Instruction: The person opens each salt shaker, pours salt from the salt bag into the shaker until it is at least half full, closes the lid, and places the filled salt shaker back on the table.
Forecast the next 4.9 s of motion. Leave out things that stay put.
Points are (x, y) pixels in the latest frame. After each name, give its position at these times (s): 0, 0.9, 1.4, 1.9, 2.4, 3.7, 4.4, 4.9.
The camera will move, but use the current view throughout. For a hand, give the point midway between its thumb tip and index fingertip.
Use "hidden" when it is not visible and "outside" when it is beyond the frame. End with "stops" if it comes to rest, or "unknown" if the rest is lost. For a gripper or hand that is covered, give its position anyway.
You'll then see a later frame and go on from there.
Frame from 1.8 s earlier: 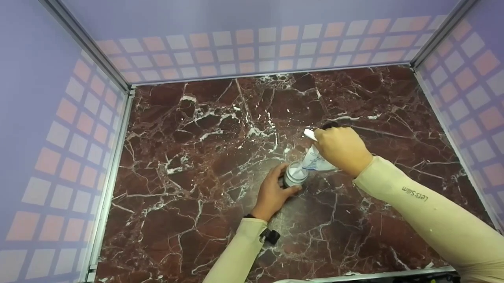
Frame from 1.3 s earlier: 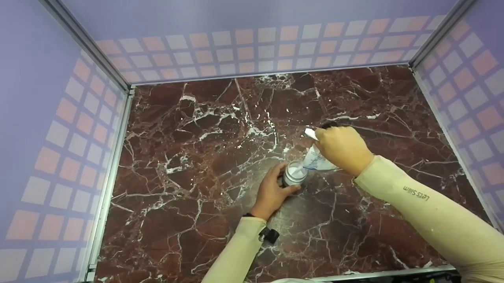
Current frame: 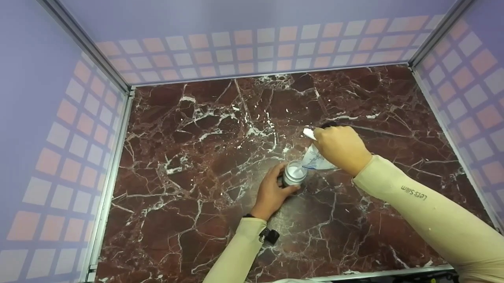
right hand: (316, 139) (318, 138) (318, 137) (315, 138) (313, 138) (312, 139) (321, 138) (327, 141)

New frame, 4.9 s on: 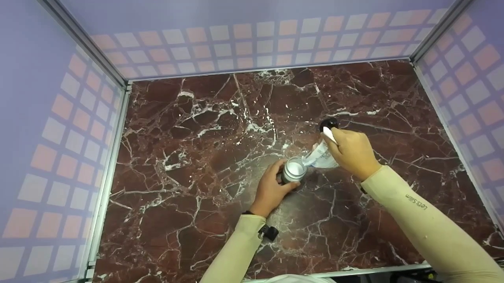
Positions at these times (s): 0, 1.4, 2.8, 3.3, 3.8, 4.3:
white and blue salt bag: (326, 154) (365, 146) (364, 156) (372, 157) (375, 155) (377, 153)
right hand: (327, 137) (378, 131) (359, 145) (366, 149) (371, 143) (379, 140)

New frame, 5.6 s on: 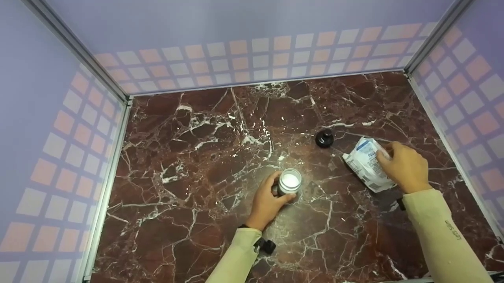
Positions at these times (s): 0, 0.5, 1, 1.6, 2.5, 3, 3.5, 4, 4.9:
black shaker lid: (324, 138) (324, 138) (324, 138) (321, 140) (314, 155) (312, 159) (312, 159) (311, 166) (291, 173)
right hand: (379, 147) (366, 145) (322, 147) (321, 131) (314, 144) (312, 148) (312, 150) (311, 157) (292, 161)

